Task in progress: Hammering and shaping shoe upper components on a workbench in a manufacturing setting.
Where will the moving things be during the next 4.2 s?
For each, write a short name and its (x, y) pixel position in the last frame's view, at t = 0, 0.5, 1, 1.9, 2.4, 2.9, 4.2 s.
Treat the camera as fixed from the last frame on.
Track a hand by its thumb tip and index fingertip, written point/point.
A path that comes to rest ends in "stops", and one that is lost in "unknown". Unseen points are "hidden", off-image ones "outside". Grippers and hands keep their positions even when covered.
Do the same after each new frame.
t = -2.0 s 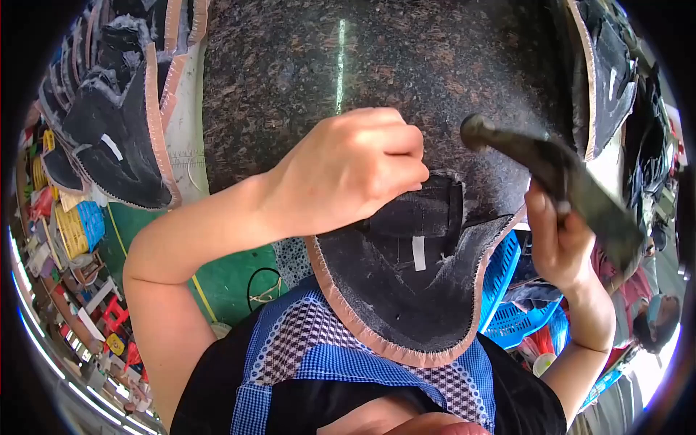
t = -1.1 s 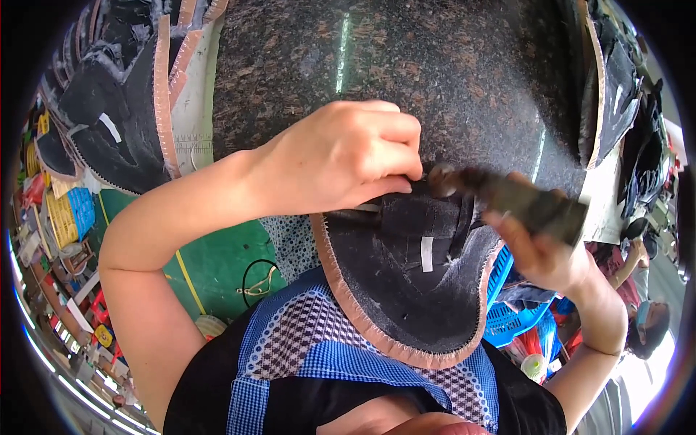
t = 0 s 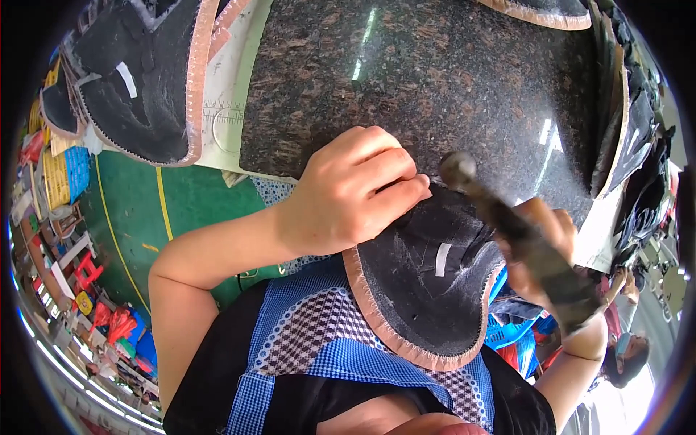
metal cobbler's hammer: (517, 234) (506, 220) (498, 227) (634, 300) hidden hidden (559, 161)
black shoe upper with pink trim: (424, 266) (427, 269) (429, 268) (601, 129) hidden hidden (629, 175)
black shoe upper with pink trim: (538, 10) (538, 10) (538, 10) (538, 10) outside outside (441, 260)
left hand: (411, 195)/(421, 182) (416, 204)/(420, 185) (414, 207)/(422, 202) (630, 117)/(638, 93) unknown
right hand: (495, 232)/(498, 221) (485, 234)/(491, 227) (484, 241)/(503, 229) (626, 297)/(613, 295) (626, 226)/(611, 233) unknown

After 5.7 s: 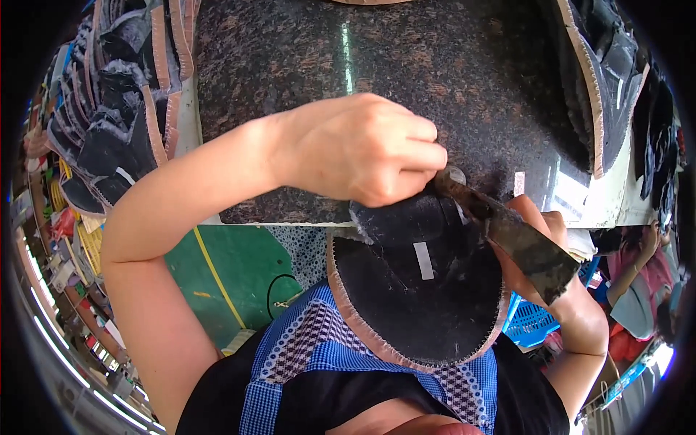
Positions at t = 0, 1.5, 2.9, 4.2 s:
metal cobbler's hammer: (500, 226) (524, 191) (487, 227) (475, 193)
left hand: (409, 174)/(420, 164) (406, 199)/(414, 179) (377, 206)/(385, 191) (366, 212)/(359, 201)
right hand: (501, 243)/(498, 223) (499, 218)/(510, 210) (494, 230)/(498, 202) (460, 226)/(467, 214)

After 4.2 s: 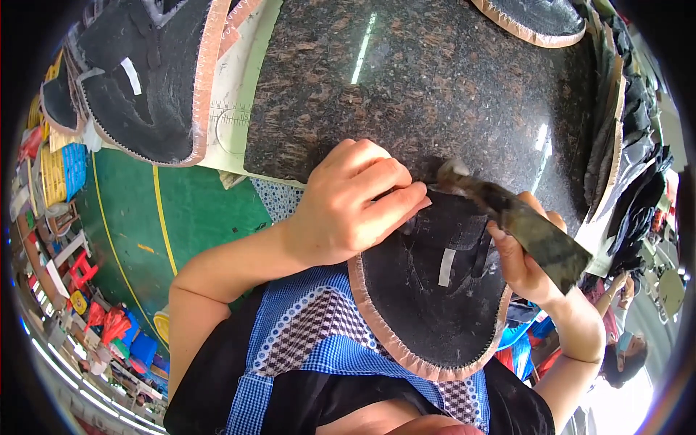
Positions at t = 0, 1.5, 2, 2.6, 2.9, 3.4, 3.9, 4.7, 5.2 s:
metal cobbler's hammer: (511, 215) (499, 236) (509, 231) (514, 221) (483, 249) (534, 222) (633, 323) (616, 222) hidden
black shoe upper with pink trim: (431, 277) (430, 286) (432, 283) (428, 279) (427, 280) (428, 280) (544, 301) (633, 217) (633, 217)
black shoe upper with pink trim: (531, 17) (531, 17) (531, 17) (531, 17) (531, 17) (531, 17) (531, 17) outside outside
left hand: (411, 205)/(420, 192) (422, 185)/(416, 181) (421, 199)/(419, 189) (414, 212)/(424, 203) (409, 223)/(421, 210) (428, 215)/(418, 169) (570, 246)/(603, 224) unknown
right hand: (492, 240)/(499, 231) (491, 254)/(487, 244) (489, 245)/(492, 239) (501, 233)/(509, 228) (495, 243)/(505, 228) (496, 240)/(505, 227) (621, 326)/(611, 315) (603, 226)/(593, 228) unknown

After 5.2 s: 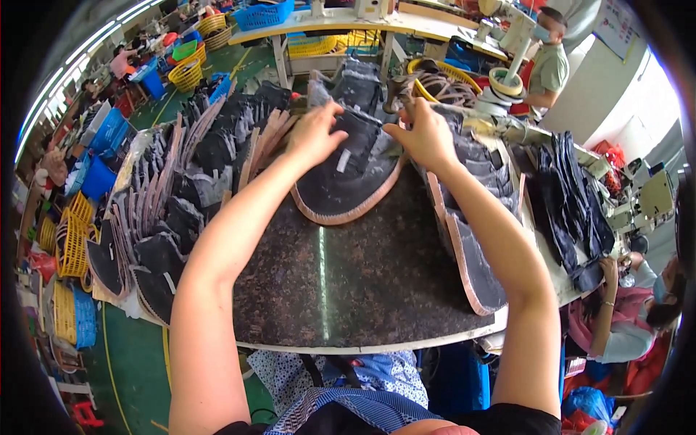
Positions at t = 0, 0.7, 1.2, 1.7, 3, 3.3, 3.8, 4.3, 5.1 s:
metal cobbler's hammer: (400, 96) (358, 86) (355, 99) (363, 83) (453, 323) (447, 328) (412, 361) stops
black shoe upper with pink trim: (348, 163) (313, 235) (331, 186) (291, 302) (363, 386) (360, 382) (352, 385) stops
black shoe upper with pink trim: hidden (348, 279) (342, 228) (336, 145) (361, 198) stops
left hand: (345, 131)/(341, 109) (319, 201)/(333, 164) (334, 170)/(328, 139) (265, 331)/(284, 317) (363, 328)/(370, 319) (359, 318)/(363, 309) (359, 324)/(362, 318) (356, 327)/(358, 322) (360, 315)/(365, 309)
right hand: (392, 129)/(416, 117) (346, 115)/(362, 113) (352, 146)/(360, 132) (359, 102)/(371, 93) (431, 350)/(433, 343) (432, 349)/(431, 340) (404, 369)/(408, 357) (405, 375)/(406, 358) (404, 366)/(411, 362)

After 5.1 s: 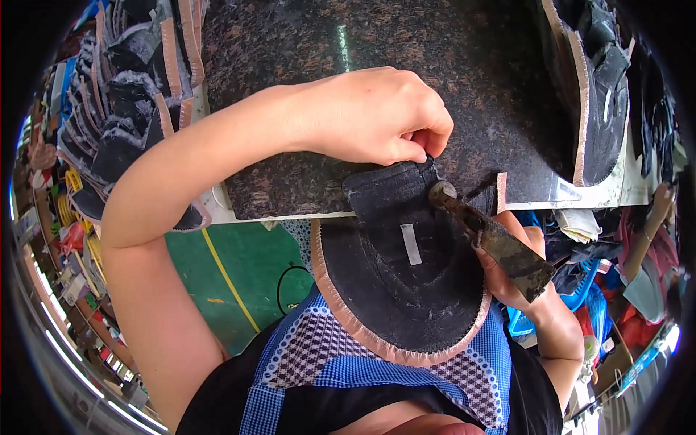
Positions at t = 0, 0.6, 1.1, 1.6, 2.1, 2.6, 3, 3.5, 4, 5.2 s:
metal cobbler's hammer: (489, 236) (507, 211) (504, 196) (535, 178) (520, 176) (478, 211) (501, 181) (491, 182) (448, 207) (455, 187)
black shoe upper with pink trim: (405, 263) (408, 264) (409, 267) (409, 266) (413, 268) (413, 269) (415, 268) (415, 269) (413, 268) (419, 267)
left hand: (418, 156)/(425, 145) (401, 169)/(410, 158) (399, 174)/(406, 163) (395, 179)/(401, 166) (393, 184)/(397, 171) (379, 190)/(388, 170) (380, 198)/(377, 188) (361, 199)/(362, 186) (359, 202)/(355, 188) (368, 203)/(357, 194)
right hand: (476, 242)/(486, 236) (485, 229)/(483, 214) (485, 214)/(486, 199) (493, 209)/(499, 192) (485, 199)/(487, 185) (480, 207)/(485, 199) (469, 214)/(481, 200) (465, 215)/(471, 208) (450, 214)/(451, 205) (436, 201)/(446, 196)

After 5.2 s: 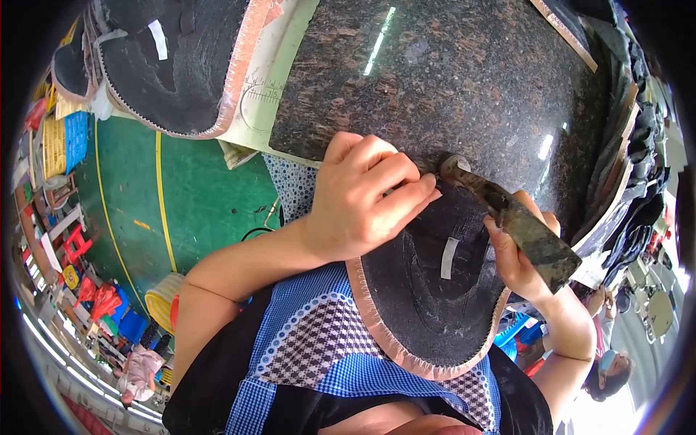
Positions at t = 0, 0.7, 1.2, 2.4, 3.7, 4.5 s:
metal cobbler's hammer: (509, 217) (560, 204) (613, 357) hidden (504, 259) (516, 261)
black shoe upper with pink trim: (431, 272) (436, 266) (597, 251) (608, 228) stops
black shoe upper with pink trim: (568, 29) (568, 29) (568, 29) (637, 229) (413, 258) (416, 264)
left hand: (423, 196)/(429, 184) (427, 199)/(449, 168) (628, 217)/(641, 202) unknown
right hand: (488, 222)/(495, 221) (537, 223)/(526, 220) (606, 352)/(596, 345) (614, 252)/(609, 212) (489, 262)/(496, 254) (494, 268)/(501, 261)

